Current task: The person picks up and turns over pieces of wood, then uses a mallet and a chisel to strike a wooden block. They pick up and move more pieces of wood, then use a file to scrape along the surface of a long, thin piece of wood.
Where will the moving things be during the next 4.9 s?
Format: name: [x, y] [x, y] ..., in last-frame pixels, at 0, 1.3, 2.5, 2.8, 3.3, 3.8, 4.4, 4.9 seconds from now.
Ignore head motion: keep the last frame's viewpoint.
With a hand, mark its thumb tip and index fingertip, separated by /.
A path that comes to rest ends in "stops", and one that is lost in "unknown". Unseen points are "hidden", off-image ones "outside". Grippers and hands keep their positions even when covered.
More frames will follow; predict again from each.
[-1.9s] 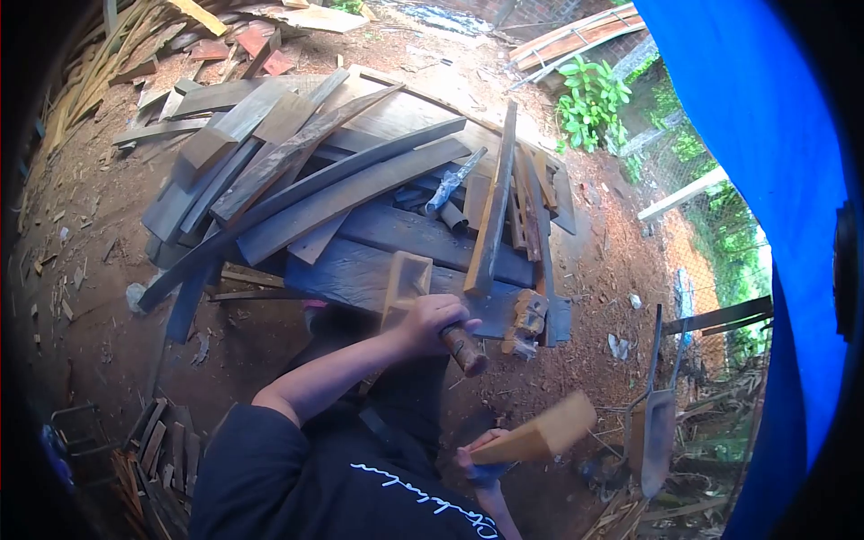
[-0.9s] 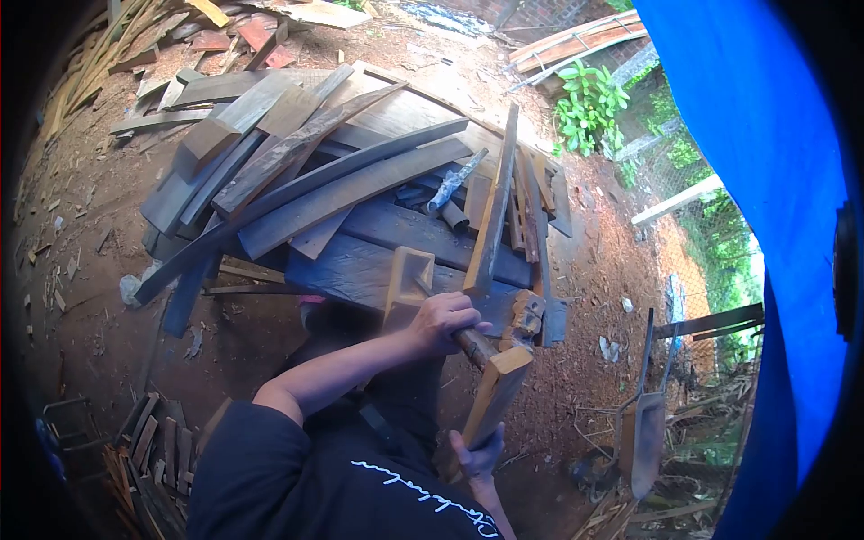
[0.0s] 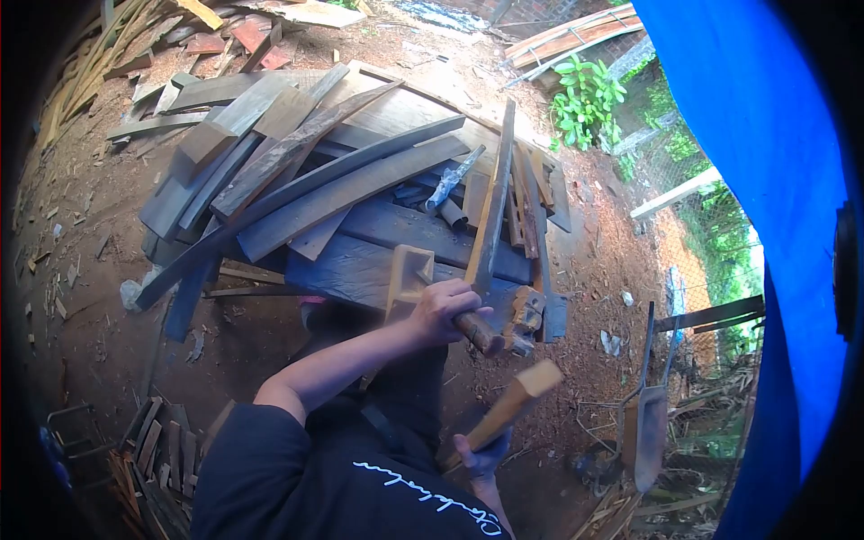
wooden-handled chisel: [458, 315] [449, 339] [464, 315] [464, 314] [479, 304] stops
thick wooden batten mallet: [501, 414] [481, 390] [498, 384] [501, 383] [541, 395] [511, 383] [508, 379] [540, 394]
left hand: [489, 315]/[470, 310] [461, 346]/[465, 341] [495, 312]/[477, 307] [495, 321]/[481, 312] [507, 308]/[494, 304] [506, 306]/[493, 301] stops
right hand: [457, 436]/[487, 421] [446, 418]/[475, 402] [461, 410]/[491, 396] [463, 413]/[492, 401] [505, 406]/[526, 394] [482, 409]/[506, 397] [469, 409]/[494, 394] [482, 418]/[509, 397]

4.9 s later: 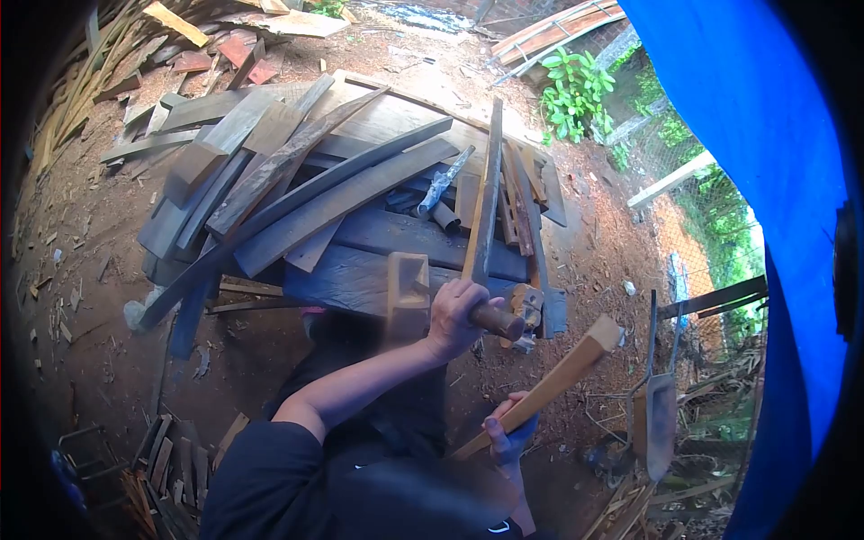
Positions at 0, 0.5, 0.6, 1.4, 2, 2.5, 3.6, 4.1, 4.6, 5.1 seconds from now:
wooden-handled chisel: [474, 310] [476, 319] [477, 320] [467, 322] [459, 323] [434, 329] [333, 274] [315, 272] [359, 261] [365, 278]
thick wooden batten mallet: [540, 391] [536, 382] [532, 378] [492, 363] [474, 369] [451, 337] [443, 281] stops
hollowed wooden block: [408, 293] [408, 293] [408, 293] [408, 293] [408, 293] [408, 293] [397, 289] [424, 296] [600, 357] [579, 350]
left hand: [499, 303]/[481, 302] [501, 313]/[484, 309] [501, 315]/[484, 311] [490, 326]/[482, 319] [484, 322]/[472, 318] [457, 323]/[441, 320] [361, 257]/[348, 262] [340, 248]/[327, 258] [382, 248]/[370, 257] [394, 267]/[382, 274]
right hand: [483, 418]/[510, 396] [482, 411]/[510, 393] [484, 410]/[509, 391] [469, 388]/[488, 378] [457, 374]/[480, 365] [431, 339]/[460, 324] [396, 311]/[441, 282] [408, 313]/[442, 294] [600, 368]/[586, 343] [577, 355]/[568, 347]

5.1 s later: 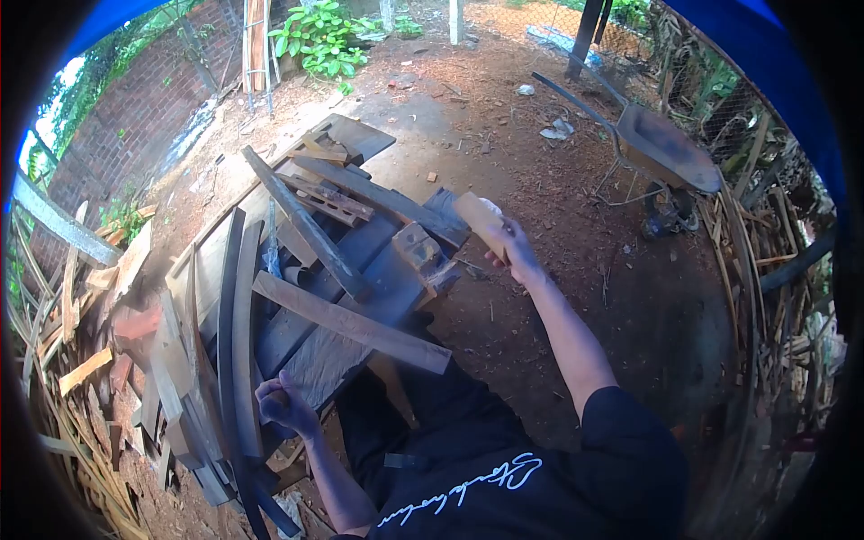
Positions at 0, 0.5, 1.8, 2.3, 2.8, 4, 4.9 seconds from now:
wooden-handled chisel: [275, 402] [280, 419] [292, 406] [330, 379] [327, 384] [301, 412] [317, 403]
hollowed wooden block: [486, 227] [422, 310] [380, 371] [382, 385] [368, 389] [465, 205] [445, 212]
left hand: [281, 374]/[280, 387] [281, 383]/[280, 397] [308, 379]/[303, 388] [346, 365]/[349, 352] [348, 377]/[343, 363] [288, 394]/[286, 395] [313, 385]/[311, 386]
right hand: [493, 229]/[488, 226] [458, 313]/[435, 297] [430, 363]/[394, 363] [415, 402]/[396, 361] [400, 413]/[395, 360] [466, 216]/[489, 194] [450, 219]/[463, 199]

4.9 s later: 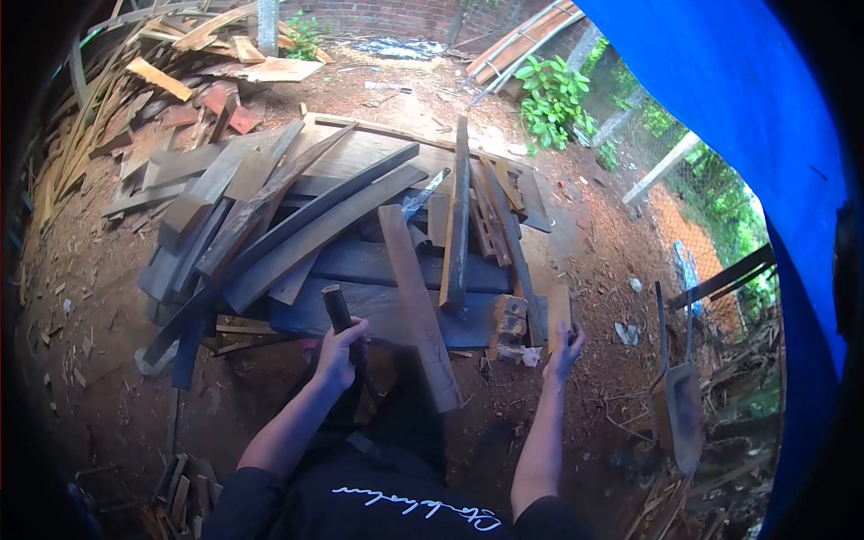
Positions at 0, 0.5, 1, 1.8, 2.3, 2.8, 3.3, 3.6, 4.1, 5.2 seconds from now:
wooden-handled chisel: [347, 337] [324, 332] [375, 323] [509, 362] [485, 286] [482, 289] [483, 289] [483, 289] hidden hidden
thick wooden batten mallet: [417, 308] [417, 308] [417, 308] [417, 308] [417, 308] [417, 308] [412, 290] [450, 267] [501, 241] [495, 257]
flat metal file with wrapped handle: [423, 196] [423, 196] [423, 196] [423, 196] [423, 196] [423, 196] [423, 196] [423, 196] [418, 200] [429, 293]
left hand: [365, 324]/[358, 322] [329, 312]/[325, 313] [388, 312]/[382, 310] [489, 360]/[509, 349] [379, 365]/[384, 344] [329, 357]/[328, 339] [344, 373]/[345, 358] [360, 357]/[361, 344] [410, 233]/[400, 217] [315, 309]/[312, 295]
right hand: [556, 326]/[570, 322] [551, 315]/[576, 314] [542, 328]/[569, 316] [515, 376]/[512, 362] [482, 286]/[492, 281] [474, 297]/[492, 292] [416, 368]/[445, 337] [433, 363]/[471, 339] [487, 297]/[513, 289] [389, 330]/[381, 327]

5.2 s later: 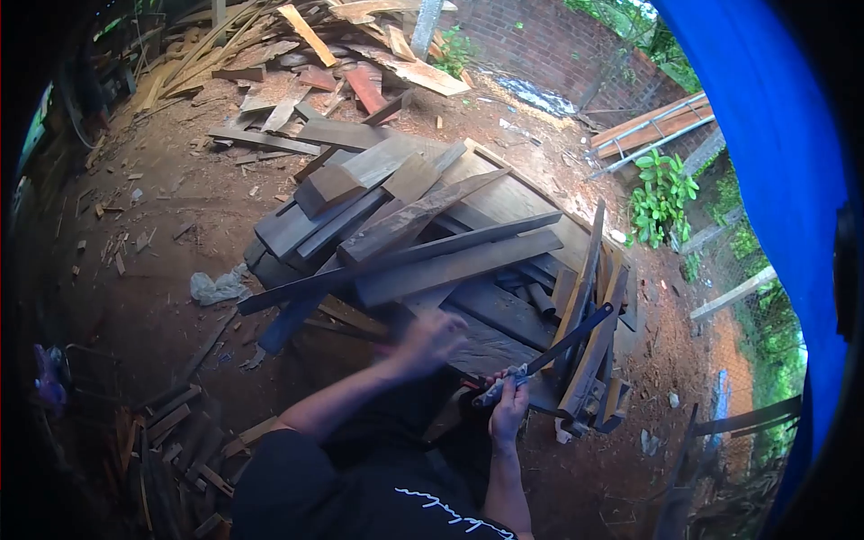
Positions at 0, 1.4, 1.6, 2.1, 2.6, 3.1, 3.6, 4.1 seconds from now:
flat metal file with wrapped handle: [547, 356] [533, 397] [534, 395] [533, 400] [540, 412] [534, 396] [532, 393] [521, 391]
wide flat wooden plank: [459, 267] [471, 276] [484, 283] [486, 313] [504, 321] stops
short thin wooden slat: [427, 297] [427, 297] [427, 297] [427, 297] [458, 281] [444, 283] [434, 313] [447, 324]
left hand: [461, 339]/[462, 325] [459, 305]/[446, 280] [465, 304]/[456, 305] [488, 335]/[474, 320] [470, 323]/[466, 294] [419, 314]/[421, 294] [399, 315]/[423, 328] [433, 365]/[425, 339]
right hand: [512, 378]/[504, 373] [509, 440]/[500, 439] [511, 436]/[502, 436] [510, 436]/[501, 435] [518, 441]/[508, 439] [513, 429]/[504, 428] [509, 428]/[500, 427] [500, 427]/[491, 427]

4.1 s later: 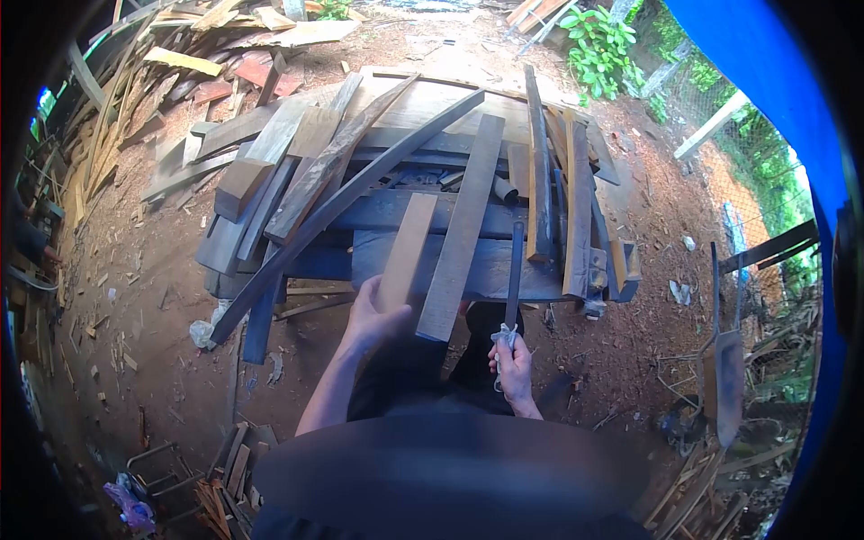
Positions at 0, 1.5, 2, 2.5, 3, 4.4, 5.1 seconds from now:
flat metal file with wrapped handle: [513, 290] [494, 282] [463, 270] [462, 273] [466, 272] [496, 297] [491, 279]
short thin wooden slat: [405, 254] [164, 250] [221, 296] [224, 294] stops
long thin dark wooden strip: [335, 204] [335, 204] [335, 204] [335, 204] [335, 204] [367, 219] [381, 224]
tapered brown wooden plank: [328, 159] [328, 159] [328, 159] [328, 159] [320, 173] [366, 177] [366, 177]
left hand: [404, 303]/[387, 279] [161, 275]/[166, 271] [218, 300]/[215, 291] [218, 304]/[215, 298] [264, 234]/[248, 214] [326, 294]/[316, 261] [358, 300]/[335, 284]
right hand: [503, 339]/[494, 342] [487, 326]/[482, 330] [462, 318]/[459, 323] [461, 323]/[458, 329] [463, 326]/[460, 333] [489, 340]/[481, 344] [483, 328]/[476, 331]

